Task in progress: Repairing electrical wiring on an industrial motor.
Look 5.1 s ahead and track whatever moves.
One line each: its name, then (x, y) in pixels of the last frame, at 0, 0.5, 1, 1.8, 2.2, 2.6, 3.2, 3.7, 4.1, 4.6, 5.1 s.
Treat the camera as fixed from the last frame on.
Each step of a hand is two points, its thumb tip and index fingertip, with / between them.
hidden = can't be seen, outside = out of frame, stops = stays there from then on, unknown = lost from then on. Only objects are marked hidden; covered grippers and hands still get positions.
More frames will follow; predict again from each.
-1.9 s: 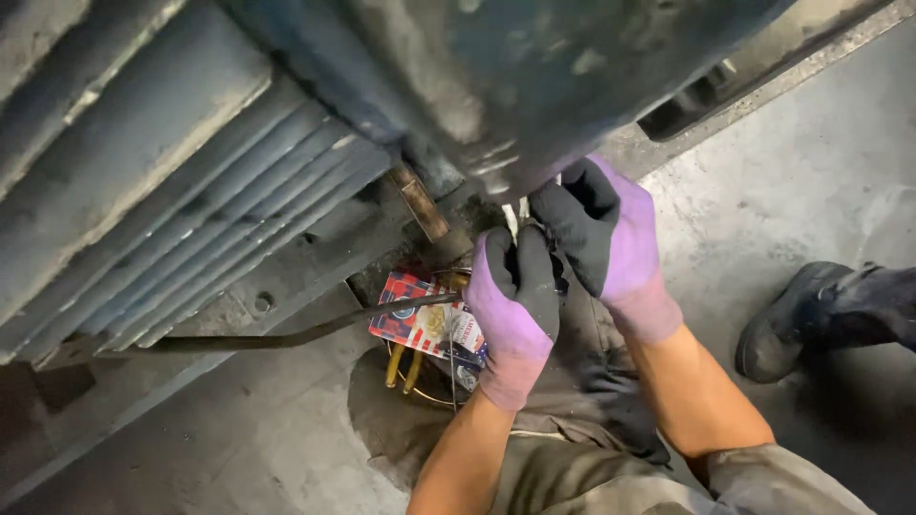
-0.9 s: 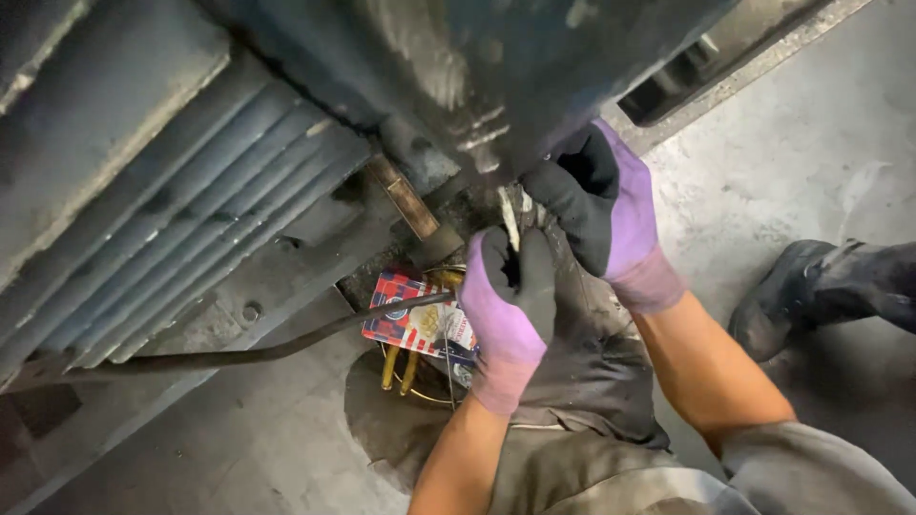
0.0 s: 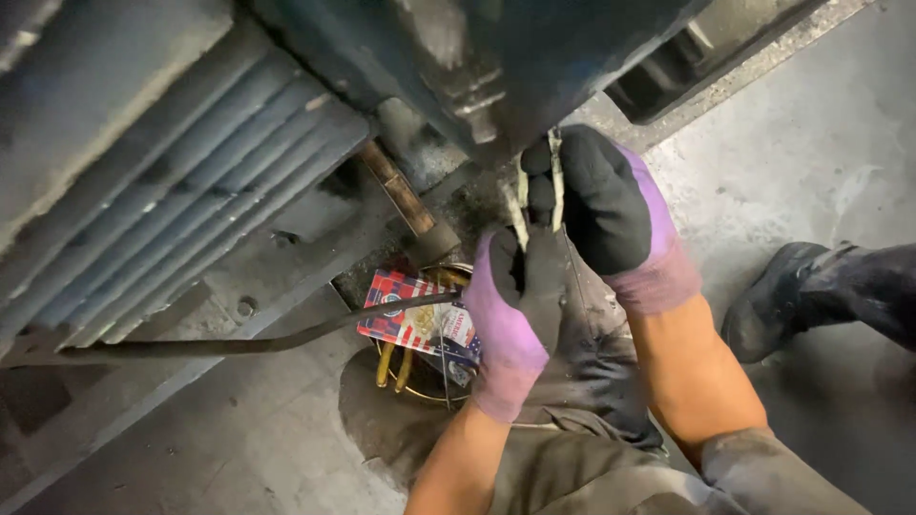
black cable with white-sleeved wire ends: (525, 223) (537, 218) (519, 225) (517, 234) (537, 233) (512, 226) (520, 233) (512, 231) (535, 235) (501, 232) (517, 249)
left hand: (543, 248)/(520, 227) (556, 238)/(540, 233) (539, 252)/(532, 248) (536, 270)/(531, 255) (556, 276)/(546, 248) (529, 256)/(504, 234) (537, 255)/(531, 251) (526, 257)/(516, 243) (552, 261)/(539, 248) (509, 259)/(524, 270) (512, 274)/(522, 271)
right hand: (585, 143)/(532, 166) (534, 168)/(530, 117) (573, 164)/(538, 179) (539, 224)/(549, 121) (541, 186)/(535, 143) (576, 145)/(532, 166) (541, 169)/(528, 132) (559, 181)/(535, 127) (539, 156)/(519, 130) (676, 167)/(650, 146) (519, 219)/(545, 134)

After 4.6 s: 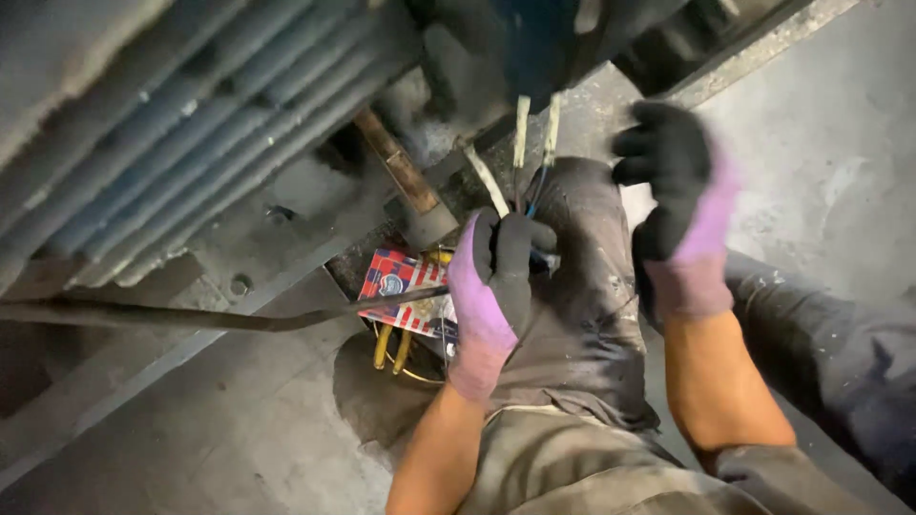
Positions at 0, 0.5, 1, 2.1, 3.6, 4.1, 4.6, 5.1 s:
black cable with white-sleeved wire ends: (512, 193) (529, 208) (536, 217) (521, 211) (481, 188) (473, 164) (475, 148) (477, 114)
left hand: (521, 219)/(535, 232) (524, 234)/(533, 234) (515, 248)/(510, 213) (500, 220)/(511, 228) (509, 215)/(505, 229) (475, 226)/(507, 182) (476, 236)/(474, 187) (462, 177)/(461, 146)
right hand: (689, 116)/(660, 102) (533, 175)/(559, 87) (573, 184)/(567, 169) (473, 145)/(462, 142) (583, 212)/(584, 207) (563, 224)/(557, 219) (499, 97)/(490, 38) (559, 126)/(554, 115)

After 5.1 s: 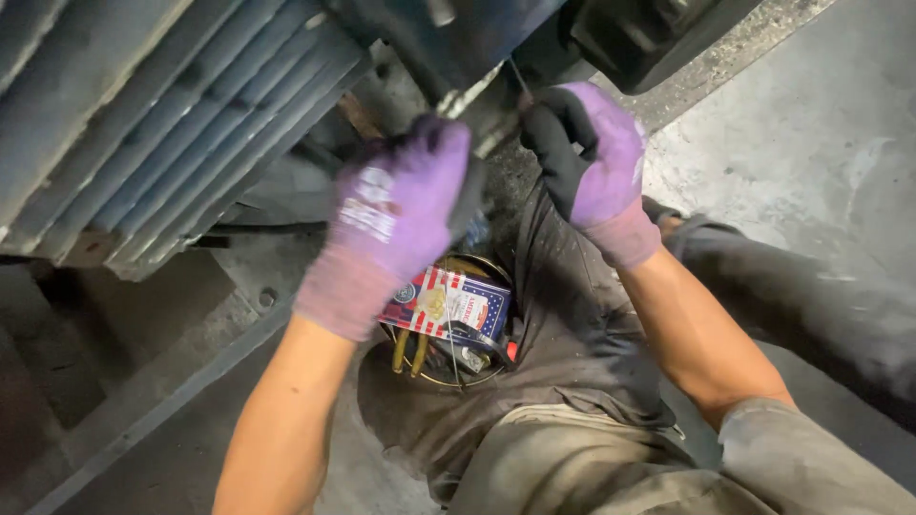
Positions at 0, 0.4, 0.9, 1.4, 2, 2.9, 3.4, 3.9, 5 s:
black cable with white-sleeved wire ends: (461, 114) (482, 99) (501, 83) (506, 80) (504, 76) (528, 110) (515, 70) (483, 177) (472, 166)
thin dark lead wire with bare copper tip: (520, 80) (537, 85) (546, 87) (547, 91) (548, 71) (585, 62) hidden hidden hidden
left hand: (452, 175)/(449, 145) (486, 160)/(486, 117) (443, 164)/(502, 104) (452, 153)/(509, 107) (457, 148)/(505, 94) (536, 142)/(512, 63) (544, 93)/(538, 61) (463, 146)/(452, 92) (458, 105)/(469, 87)
right hand: (536, 117)/(531, 107) (543, 124)/(547, 101) (553, 130)/(550, 120) (560, 105)/(550, 117) (550, 125)/(553, 116) (594, 92)/(594, 99) (596, 51)/(595, 80) (543, 113)/(563, 60) (546, 110)/(538, 112)

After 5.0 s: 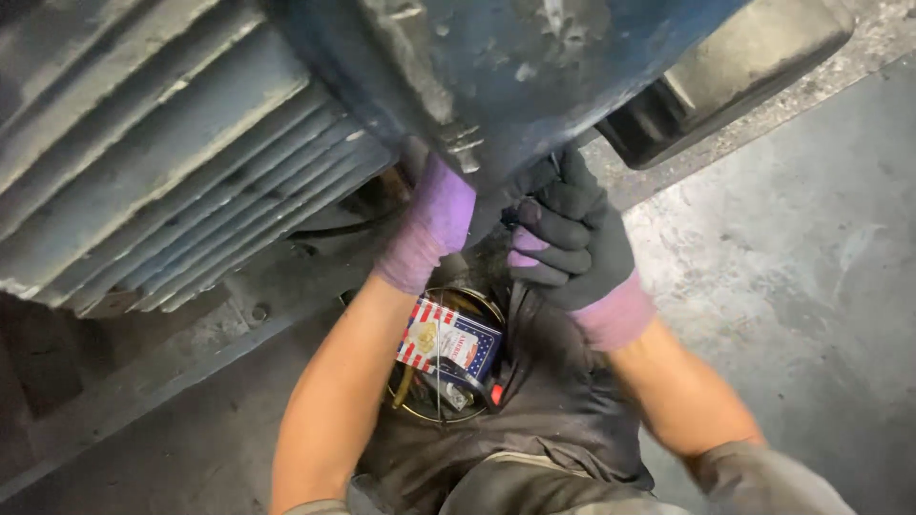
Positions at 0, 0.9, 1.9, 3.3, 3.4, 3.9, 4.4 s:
black cable with white-sleeved wire ends: (487, 215) (486, 215) (487, 215) (471, 227) (470, 218) (484, 188) (497, 203)
thin dark lead wire with bare copper tip: hidden hidden (536, 156) (510, 163) (510, 163) (522, 164) (533, 164)
left hand: (480, 150)/(492, 132) (425, 151)/(452, 136) (460, 173)/(465, 136) (459, 183)/(449, 136) (442, 184)/(471, 151) (495, 233)/(511, 216) (515, 208)/(517, 187)
right hand: (563, 183)/(556, 180) (548, 205)/(593, 143) (575, 151)/(574, 135) (554, 167)/(556, 155) (532, 193)/(562, 154) (552, 176)/(551, 189) (557, 174)/(545, 157)

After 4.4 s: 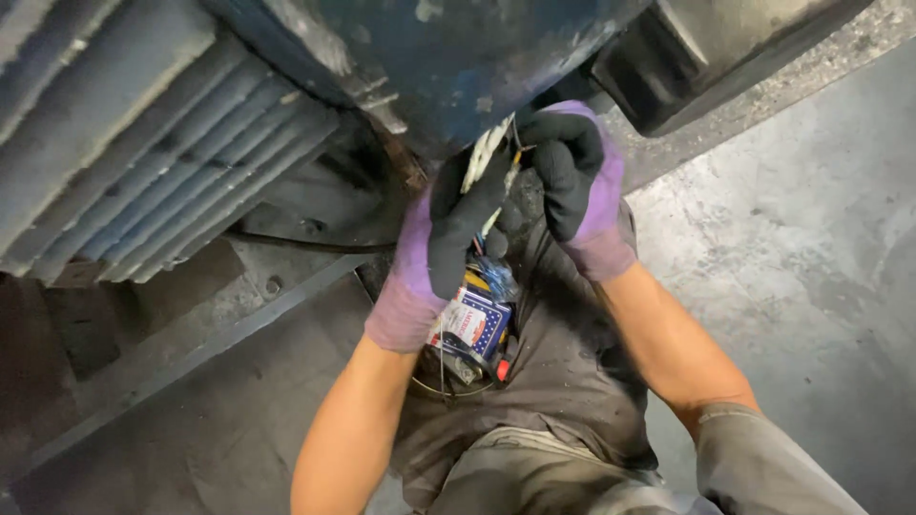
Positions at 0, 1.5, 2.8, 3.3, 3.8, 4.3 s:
black cable with white-sleeved wire ends: (482, 179) (504, 193) (504, 186) (521, 204) stops
thin dark lead wire with bare copper tip: (515, 137) hidden (541, 121) hidden hidden hidden
left hand: (499, 184)/(506, 162) (513, 227)/(526, 227) (508, 235)/(522, 231) (537, 248)/(550, 257) (521, 253)/(548, 257) (531, 256)/(556, 262)
right hand: (543, 148)/(535, 130) (530, 121)/(530, 115) (530, 205)/(522, 174) (542, 141)/(529, 153) (546, 140)/(524, 156) (550, 105)/(521, 117)

